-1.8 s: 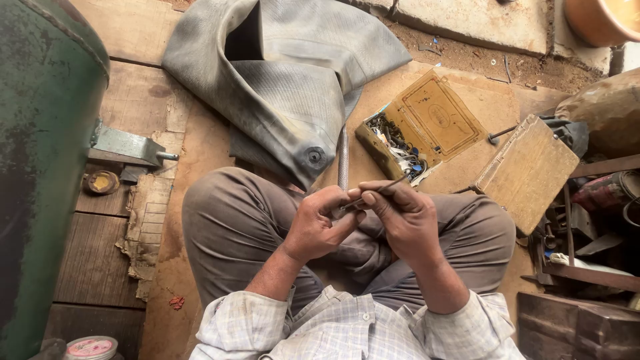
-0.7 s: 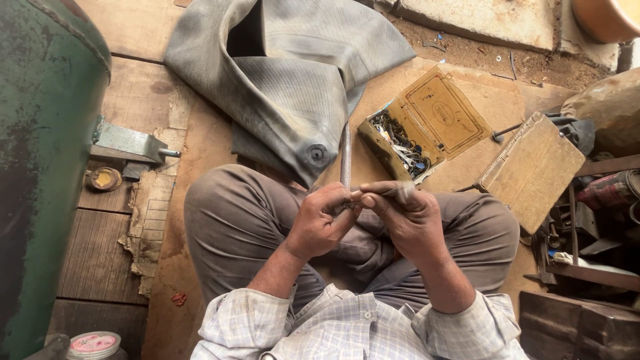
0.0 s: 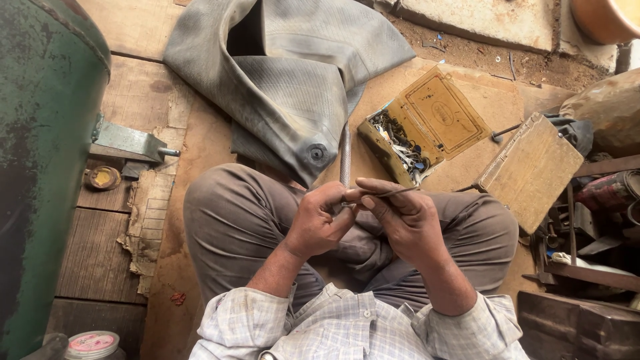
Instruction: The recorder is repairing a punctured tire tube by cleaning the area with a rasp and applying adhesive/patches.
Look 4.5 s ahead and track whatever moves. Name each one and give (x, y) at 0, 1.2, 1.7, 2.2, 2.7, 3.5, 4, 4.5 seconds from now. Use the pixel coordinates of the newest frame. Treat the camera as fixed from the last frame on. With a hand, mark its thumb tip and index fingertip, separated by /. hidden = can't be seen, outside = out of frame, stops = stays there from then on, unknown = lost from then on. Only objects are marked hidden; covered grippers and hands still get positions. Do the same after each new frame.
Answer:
left hand: (357, 207)/(359, 198) (351, 212)/(356, 200) (353, 211)/(355, 201) (357, 209)/(358, 199) (349, 207)/(360, 193) (349, 205)/(356, 203) (346, 209)/(356, 201) (343, 211)/(354, 204)
right hand: (369, 201)/(359, 184) (369, 199)/(367, 179) (368, 199)/(366, 180) (366, 197)/(365, 189) (370, 195)/(364, 174) (366, 200)/(372, 194) (378, 195)/(371, 183) (377, 198)/(371, 184)

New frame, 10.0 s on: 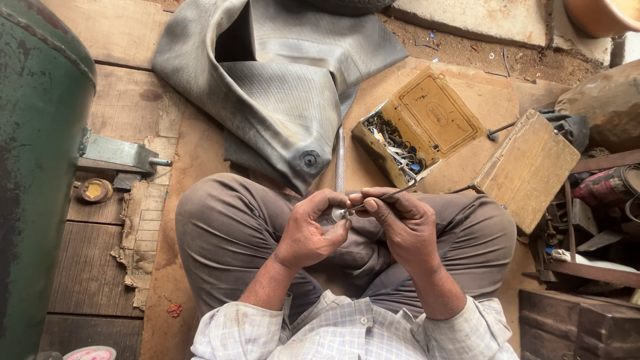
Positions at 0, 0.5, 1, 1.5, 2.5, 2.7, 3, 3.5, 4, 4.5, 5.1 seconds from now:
right hand: (372, 204)/(365, 191) (375, 206)/(369, 190) (372, 206)/(367, 192) (366, 210)/(359, 195) (361, 214)/(356, 202) (361, 216)/(358, 207) (359, 213)/(356, 207) (366, 214)/(362, 198) (361, 214)/(355, 197) (360, 216)/(354, 203) (357, 216)/(353, 205)

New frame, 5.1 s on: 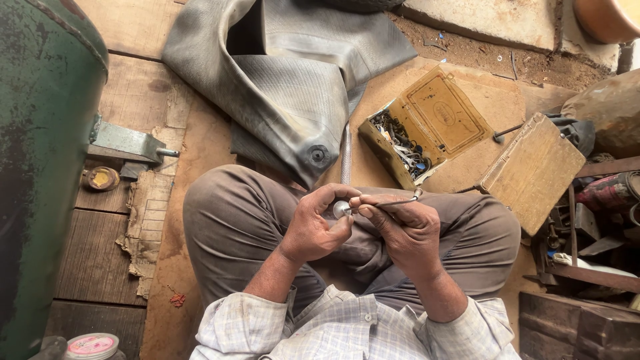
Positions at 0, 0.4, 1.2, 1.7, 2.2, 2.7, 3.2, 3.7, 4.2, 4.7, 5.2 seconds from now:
red and white adhesive tube: (342, 210) (343, 210) (344, 212) (345, 210) (343, 204) (333, 198) (341, 198) (357, 180) (361, 170) (354, 179) (348, 186)
thin bent metal tool: (388, 202) (407, 196) (416, 195) (436, 181) (501, 182) (446, 230) (463, 218) hidden hidden hidden hidden
left hand: (349, 219)/(358, 196) (350, 220)/(362, 197) (349, 222)/(362, 200) (353, 220)/(361, 201) (359, 213)/(355, 206) (351, 207)/(349, 198) (360, 208)/(358, 199) (373, 186)/(369, 179) (376, 175)/(371, 170) (364, 188)/(363, 180) (369, 188)/(360, 185)
right hand: (367, 212)/(363, 201) (387, 204)/(383, 190) (405, 202)/(399, 188) (420, 186)/(413, 175) (493, 180)/(495, 172) (435, 229)/(436, 223) (457, 220)/(460, 215) (453, 127)/(452, 121) (435, 142)/(445, 146) (422, 143)/(418, 144) (373, 188)/(373, 174)

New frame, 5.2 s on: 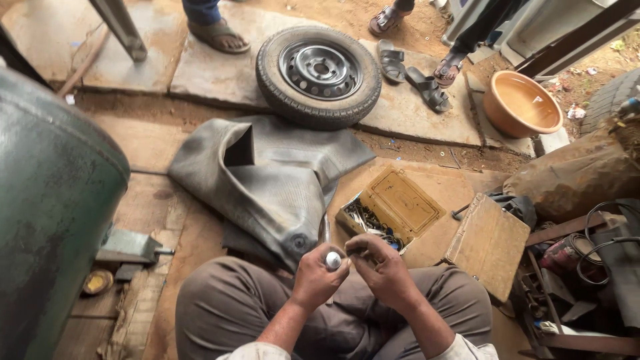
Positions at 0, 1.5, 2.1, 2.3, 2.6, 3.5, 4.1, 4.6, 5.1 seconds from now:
red and white adhesive tube: (332, 260) (332, 256) (331, 262) (334, 257) (332, 256) (348, 253) (410, 186) (387, 197) (378, 208)
left hand: (349, 260)/(342, 258) (349, 261)/(343, 258) (351, 264)/(342, 258) (353, 264)/(342, 260) (349, 264)/(342, 260) (357, 271)/(349, 256) (353, 256)/(344, 241) stops
right hand: (353, 258)/(350, 246) (337, 263)/(340, 257) (335, 261)/(353, 265) (337, 264)/(348, 261) (331, 265)/(349, 262) (352, 253)/(364, 262) (419, 204)/(414, 213) (397, 217)/(401, 226) (452, 205)/(449, 208)

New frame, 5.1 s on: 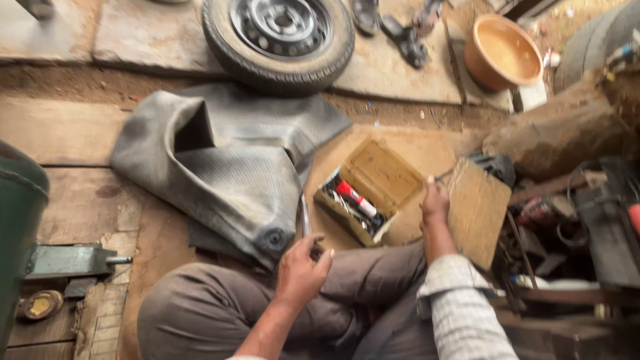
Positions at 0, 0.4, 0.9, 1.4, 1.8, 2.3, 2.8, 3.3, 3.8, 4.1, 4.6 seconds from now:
yellow hinged parts box: (364, 198) (361, 205) (359, 202) (362, 207) (360, 209) (408, 169) (404, 185) (409, 188) (435, 204) (440, 217) (440, 217)
small wooden stool: (477, 212) (477, 212) (477, 212) (477, 212) (477, 212) (477, 212) (477, 212) (477, 212) (485, 209) (492, 222) (516, 226)
left hand: (330, 252)/(322, 236) (330, 253)/(321, 238) (331, 253)/(321, 240) (335, 252)/(325, 238) (330, 251)/(320, 238) (327, 245)/(318, 231) (379, 191)/(351, 188) (398, 200)/(374, 189) (428, 243)/(430, 235) (440, 229)/(429, 231) (311, 266)/(292, 248)
right hand: (431, 180)/(428, 183) (459, 182)/(438, 183) (355, 212)/(374, 179) (359, 204)/(376, 194) (361, 201)/(368, 192) (415, 167)/(401, 170) (412, 179)/(394, 182) (502, 207)/(511, 200) (511, 230)/(506, 228) (522, 239)/(524, 238) (394, 219)/(391, 206)

